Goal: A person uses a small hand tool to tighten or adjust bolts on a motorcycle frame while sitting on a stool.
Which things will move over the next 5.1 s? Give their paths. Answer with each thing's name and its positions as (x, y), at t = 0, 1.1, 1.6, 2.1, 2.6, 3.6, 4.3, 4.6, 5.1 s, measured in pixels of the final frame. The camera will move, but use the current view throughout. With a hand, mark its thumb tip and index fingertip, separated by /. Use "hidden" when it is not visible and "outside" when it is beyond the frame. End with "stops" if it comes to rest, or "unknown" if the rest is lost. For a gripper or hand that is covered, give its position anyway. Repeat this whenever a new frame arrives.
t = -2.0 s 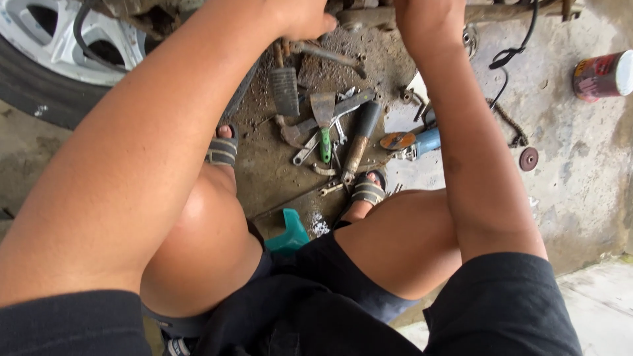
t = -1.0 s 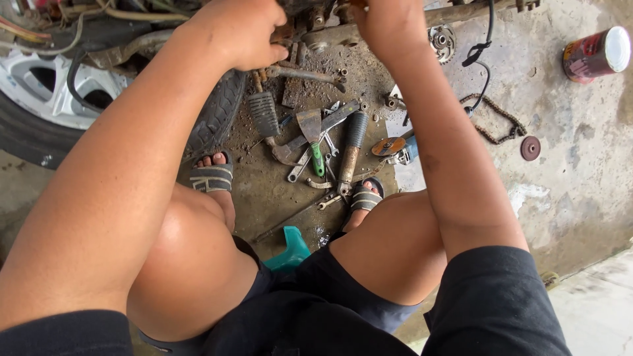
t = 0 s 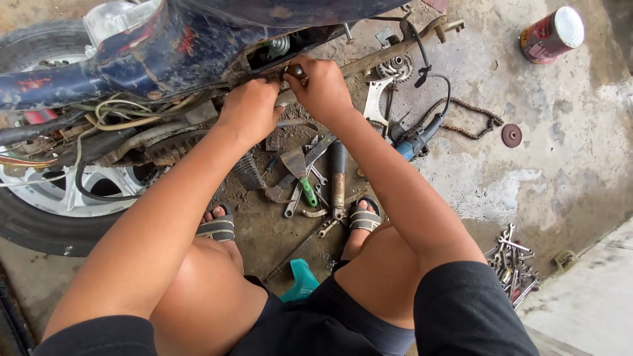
small metal wrench: (295, 70) (302, 72) (306, 78) (308, 83) (311, 80) (300, 75) (303, 75) (305, 89) (288, 90)
left hand: (280, 111)/(273, 101) (267, 127)/(260, 114) (271, 116)/(262, 98) (268, 118)/(260, 99) (272, 116)/(264, 91) (269, 120)/(262, 96) (267, 116)/(260, 92) (264, 119)/(258, 94) (267, 122)/(260, 95)
right hand: (289, 76)/(291, 72) (291, 76)/(297, 72) (298, 77)/(299, 78) (298, 85)/(293, 76) (299, 81)/(299, 76) (291, 78)/(293, 69) (294, 75)/(294, 73) (299, 92)/(300, 84) (287, 96)/(290, 93)

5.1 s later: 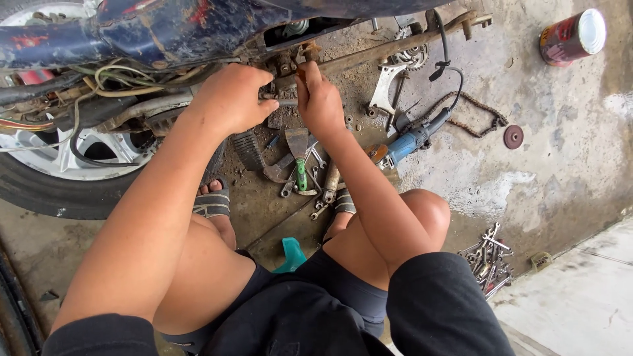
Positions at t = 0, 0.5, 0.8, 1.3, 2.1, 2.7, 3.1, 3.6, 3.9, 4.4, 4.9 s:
small metal wrench: (300, 71) (300, 74) (306, 70) (317, 61) (312, 76) (301, 77) (304, 76) (294, 79) (294, 77) (296, 78) (307, 68)
left hand: (276, 105)/(271, 74) (276, 107)/(270, 77) (278, 107)/(272, 77) (274, 104)/(269, 72) (268, 104)/(263, 75) (267, 106)/(264, 83) (262, 101)/(255, 78) (264, 101)/(260, 78) (261, 105)/(257, 80) (263, 108)/(262, 82) (262, 107)/(257, 79)
right hand: (298, 78)/(301, 74) (301, 81)/(300, 73) (304, 77)/(303, 69) (309, 63)/(309, 55) (322, 88)/(309, 75) (305, 82)/(300, 75) (305, 78)/(303, 72) (297, 85)/(295, 79) (299, 91)/(296, 80) (301, 85)/(300, 75) (311, 71)/(303, 64)

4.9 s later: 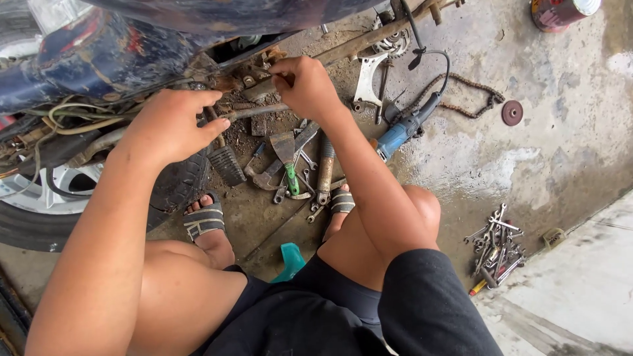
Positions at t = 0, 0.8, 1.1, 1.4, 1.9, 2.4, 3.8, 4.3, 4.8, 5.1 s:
small metal wrench: (273, 75) (270, 76) (271, 76) (267, 84) (259, 83) (265, 80) (259, 77) (264, 75) stops
left hand: (226, 124)/(220, 94) (233, 123)/(229, 92) (230, 124)/(225, 92) (233, 121)/(231, 93) (227, 119)/(224, 89) (234, 120)/(230, 87) (234, 121)/(231, 87) (229, 120)/(225, 85) (224, 120)/(218, 84) (228, 119)/(223, 82)
right hand: (277, 78)/(268, 71) (275, 82)/(265, 85) (279, 81)/(273, 91) (273, 92)/(268, 85) (266, 99)/(262, 89) (272, 88)/(268, 92) (274, 82)/(270, 88) (274, 82)/(269, 85) (275, 79)/(268, 87) (280, 83)/(269, 85)

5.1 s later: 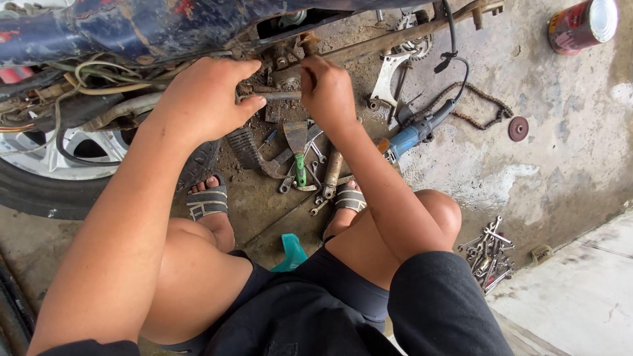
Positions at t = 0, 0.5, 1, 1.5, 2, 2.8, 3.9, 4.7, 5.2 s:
small metal wrench: (298, 60) (289, 65) (301, 59) (310, 73) (295, 72) (299, 78) (307, 72) (310, 69) (311, 61)
left hand: (260, 99)/(258, 61) (257, 100)/(255, 62) (251, 102)/(247, 66) (248, 102)/(244, 66) (249, 104)/(251, 73) (261, 115)/(263, 86) (249, 107)/(251, 77) (249, 108)/(250, 78) (249, 107)/(246, 69)
right hand: (311, 69)/(299, 71) (292, 69)/(290, 68) (305, 65)/(300, 65) (309, 79)/(301, 71) (295, 84)/(294, 76) (294, 83)/(293, 75) (298, 74)/(294, 71) (307, 76)/(304, 68) (308, 59)/(307, 56)

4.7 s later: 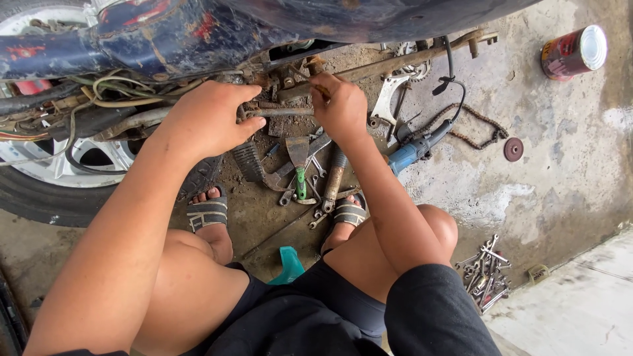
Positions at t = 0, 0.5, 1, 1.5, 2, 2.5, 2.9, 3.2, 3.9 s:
small metal wrench: (315, 86) (317, 78) (316, 67) (309, 68) (305, 69) (306, 77) stops
left hand: (256, 122)/(258, 94) (257, 121)/(255, 85) (268, 119)/(267, 83) (263, 113)/(261, 76) (261, 114)/(260, 75) (261, 116)/(259, 75) (259, 117)/(258, 76) (257, 118)/(256, 77) (253, 120)/(252, 80)
right hand: (312, 92)/(310, 85) (314, 77)/(313, 74) (316, 71)/(311, 71) (316, 70)/(310, 68) (318, 67)/(307, 73) (315, 83)/(304, 79) (312, 79)/(307, 73) (318, 82)/(310, 87) (316, 82)/(309, 82)

